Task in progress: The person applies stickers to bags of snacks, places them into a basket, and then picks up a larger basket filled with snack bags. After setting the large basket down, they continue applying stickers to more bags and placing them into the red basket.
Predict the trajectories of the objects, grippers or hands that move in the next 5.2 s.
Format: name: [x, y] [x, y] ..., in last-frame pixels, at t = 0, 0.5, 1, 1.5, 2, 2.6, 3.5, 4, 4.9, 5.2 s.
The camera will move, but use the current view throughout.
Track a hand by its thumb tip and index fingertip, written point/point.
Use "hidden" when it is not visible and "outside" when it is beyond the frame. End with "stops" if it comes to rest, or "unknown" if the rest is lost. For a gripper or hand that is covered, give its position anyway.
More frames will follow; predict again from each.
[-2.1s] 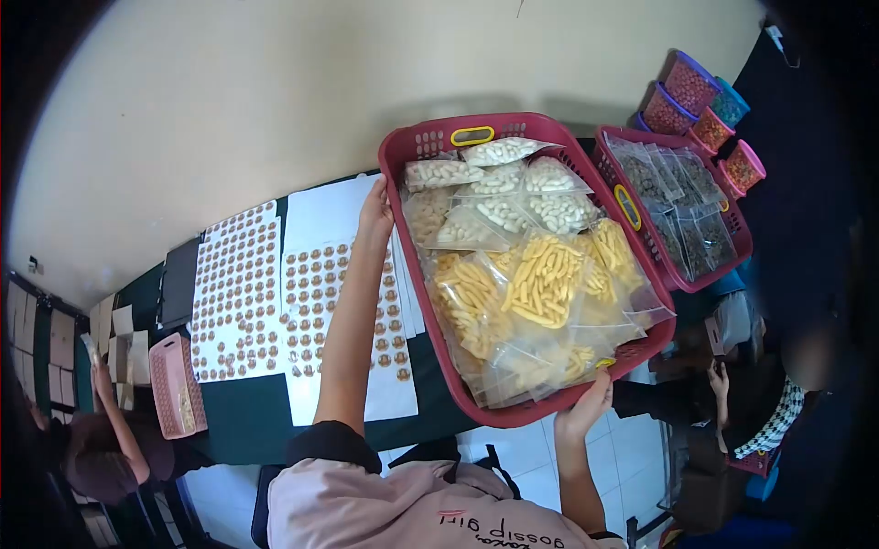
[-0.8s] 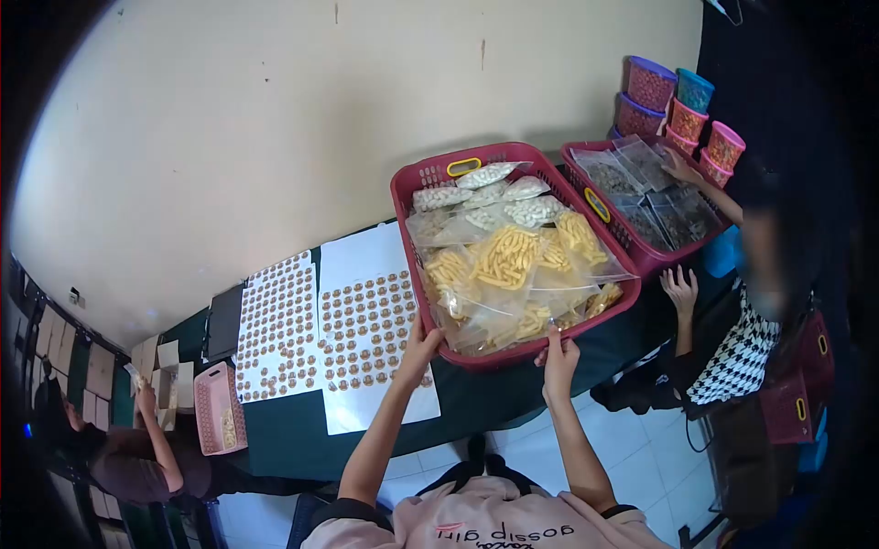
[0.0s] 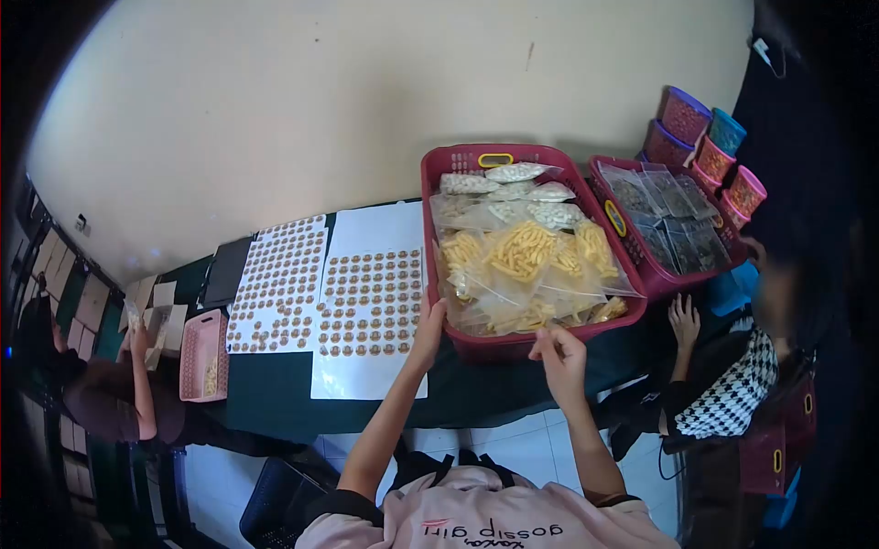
large red basket of white and yellow snack bags: [529, 253] [522, 243] [510, 254] [504, 254] [513, 269] [503, 259] [463, 252] [467, 246] [529, 248] [527, 249]
clear bag of white snacks: [516, 172] [505, 170] [483, 168] [470, 178] [478, 181] [430, 211] [395, 260] [404, 261] [522, 307] [533, 308]
left hand: [442, 302]/[437, 282] [305, 371]/[306, 364] [302, 316]/[306, 311] [376, 189]/[378, 179] [420, 187]/[421, 188] [382, 244]/[377, 243] [359, 241]/[346, 232] [352, 212]/[355, 205] [447, 304]/[430, 280] [465, 302]/[453, 277]
right hand: [539, 332]/[538, 353] [417, 301]/[438, 266] [456, 328]/[469, 326] [535, 381]/[546, 366] [593, 357]/[595, 342] [621, 276]/[623, 274] [570, 177]/[570, 168] [535, 277]/[565, 248] [624, 307]/[632, 293] [634, 299]/[642, 280]

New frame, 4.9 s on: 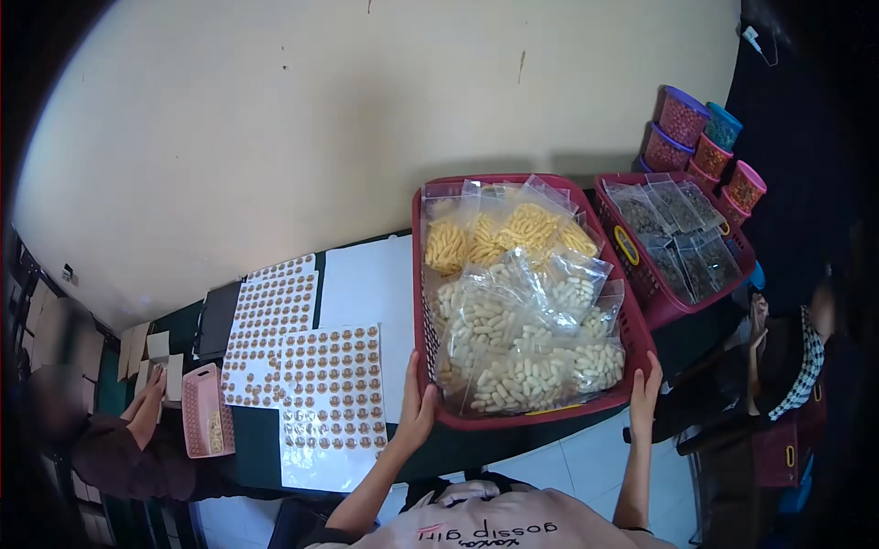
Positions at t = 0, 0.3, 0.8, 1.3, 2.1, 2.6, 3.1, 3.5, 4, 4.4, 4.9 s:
white sheet of round stickers with blank end: [334, 405] [334, 405] [324, 408] [333, 398] [353, 370] [376, 364] [323, 342] stops
clear bag of white snacks: [522, 379] [535, 377] [540, 373] [540, 373] [540, 373] [540, 373] [518, 346] [461, 383] [334, 406] [324, 412] [333, 412]
round brown sticker: [387, 436] [387, 436] hidden hidden [404, 413] [423, 404] [416, 399] stops
left hand: [432, 398]/[411, 367] [451, 394]/[437, 363] [395, 420]/[370, 402] [395, 442]/[384, 424] [348, 442]/[340, 423] [352, 431]/[348, 415] [323, 413]/[321, 404] [380, 436]/[368, 383] [308, 424]/[312, 411] [290, 423]/[298, 409] [294, 441]/[293, 408]
right hand: [640, 372]/[649, 354] [650, 355]/[660, 332] [543, 402]/[544, 386] [399, 446]/[392, 432] [421, 430]/[424, 416] [436, 407]/[435, 396] [499, 347]/[527, 332] [423, 388]/[462, 361] [328, 425]/[336, 399] [315, 420]/[320, 411] [318, 423]/[323, 408]

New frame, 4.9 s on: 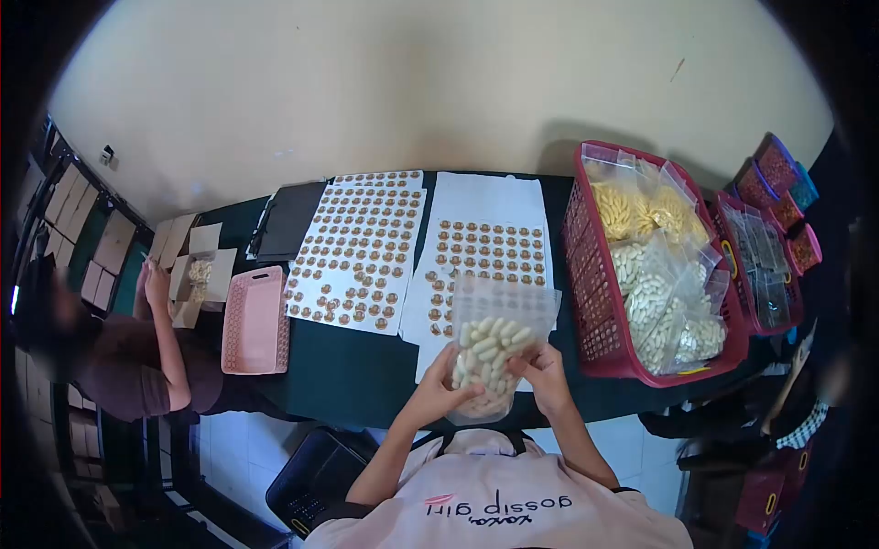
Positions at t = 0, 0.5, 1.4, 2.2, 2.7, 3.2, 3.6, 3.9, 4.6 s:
clear bag of white snacks: [494, 349] [457, 324] [469, 347] [419, 301] [456, 317] [485, 326] [484, 330] [484, 331] [492, 341]
round brown sticker: [545, 345] [545, 345] hidden [541, 352] [545, 338] [505, 341] [498, 343] [494, 346] [505, 355]
left hand: [487, 385]/[473, 341] [443, 383]/[444, 369] [454, 396]/[455, 357] [433, 325]/[421, 313] [467, 343]/[458, 327] [492, 359]/[484, 336] [487, 365]/[481, 342] [488, 368]/[482, 343] [497, 375]/[492, 353]
right hand: [510, 362]/[510, 344] [477, 386]/[470, 372] [484, 361]/[482, 345] [541, 353]/[546, 351] [541, 343]/[550, 337] [511, 345]/[510, 336] [505, 346]/[513, 335] [502, 347]/[513, 336] [511, 359]/[545, 331]

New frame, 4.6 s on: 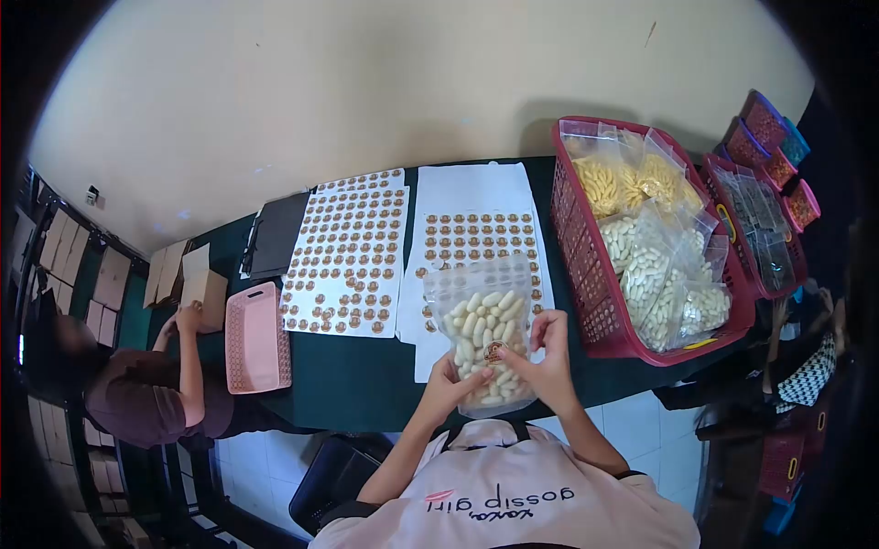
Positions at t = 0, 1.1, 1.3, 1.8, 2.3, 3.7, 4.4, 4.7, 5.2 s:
clear bag of white snacks: [485, 335] [476, 315] [480, 313] [483, 315] [473, 317] [468, 318] [475, 322] [471, 319] [469, 346]
round brown sticker: [493, 351] [479, 332] [482, 327] [487, 331] [477, 335] [471, 338] [477, 348] [469, 347] hidden
left hand: [490, 372]/[484, 349] [469, 331]/[459, 316] [469, 326]/[460, 311] [477, 340]/[467, 315] [468, 331]/[458, 316] [462, 336]/[451, 314] [447, 326]/[442, 295] [426, 297]/[433, 299] [480, 328]/[479, 323]
right hand: [501, 354]/[535, 321] [488, 336]/[500, 299] [489, 337]/[503, 299] [485, 322]/[503, 298] [485, 325]/[495, 296] [481, 330]/[493, 300] [478, 354]/[479, 319] [471, 357]/[473, 316] [493, 335]/[504, 324]

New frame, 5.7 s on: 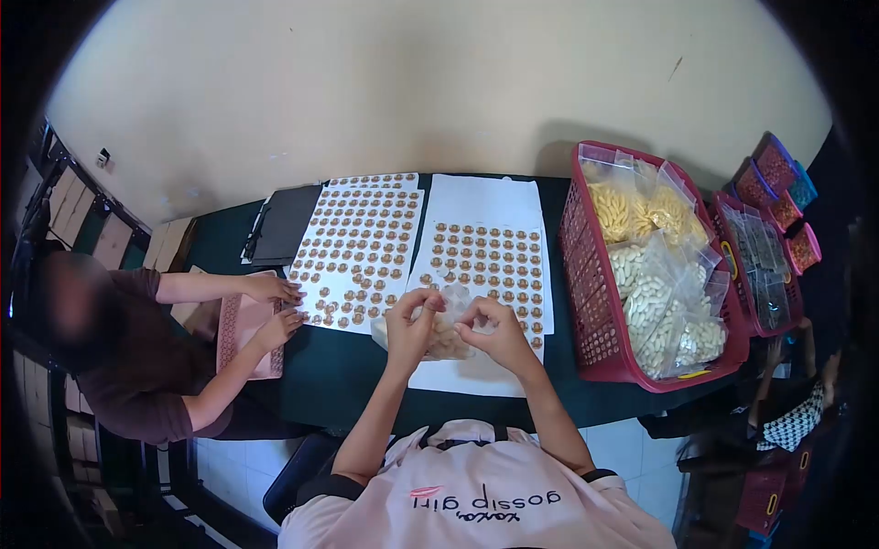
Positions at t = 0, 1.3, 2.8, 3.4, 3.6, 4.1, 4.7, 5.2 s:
clear bag of white snacks: [442, 332] [477, 333] [418, 346] [440, 296] [445, 300] [441, 319] [494, 292] [483, 287]
round brown sticker: hidden hidden [442, 344] [450, 310] [459, 323] [446, 345] [498, 310] [489, 298]
left hand: [438, 296]/[441, 300] [469, 316]/[469, 308] [389, 271]/[392, 277] [417, 293]/[433, 287] [425, 307]/[438, 308] [409, 288]/[421, 288] [471, 345]/[466, 306] [466, 347]/[459, 319]
right hand: [460, 330]/[468, 326] [504, 326]/[530, 290] [497, 353]/[462, 350] [494, 356]/[479, 324] [492, 351]/[482, 332] [485, 371]/[480, 339] [511, 335]/[503, 324] [496, 347]/[494, 338]

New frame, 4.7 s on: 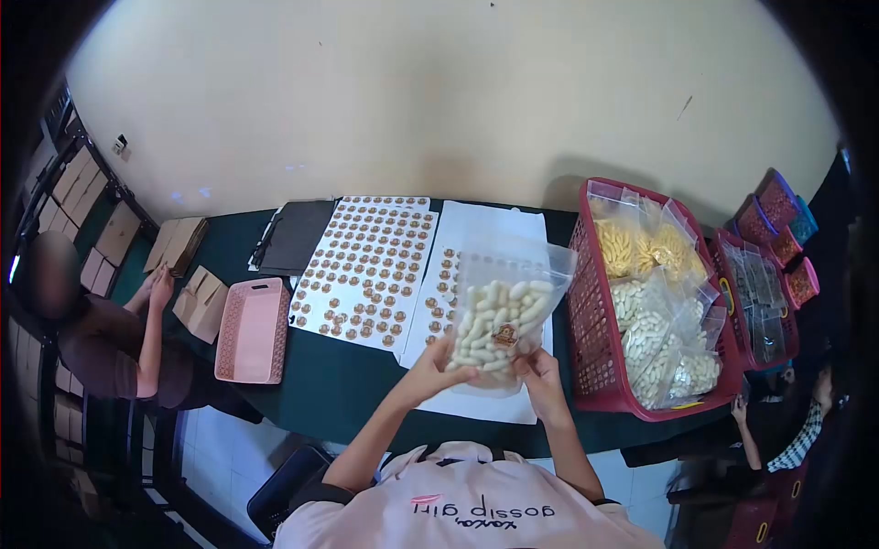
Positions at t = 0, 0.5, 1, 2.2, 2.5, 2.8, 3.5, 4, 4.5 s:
clear bag of white snacks: [501, 318] [491, 314] [509, 306] [267, 331] [240, 340] [246, 341] [265, 343] [262, 344] [263, 351]
left hand: [477, 367]/[474, 330] [471, 370]/[464, 343] [477, 369]/[475, 351] [264, 358]/[269, 353] [244, 361]/[242, 358] [242, 356]/[242, 353] [268, 362]/[259, 341] [265, 365]/[260, 348] [341, 370]/[344, 360]
right hand: [515, 360]/[507, 350] [499, 372]/[498, 363] [506, 367]/[505, 367] [488, 383]/[487, 377] [435, 368]/[437, 361] [397, 379]/[400, 372] [378, 403]/[385, 396] [375, 399]/[385, 392] [441, 373]/[442, 381]

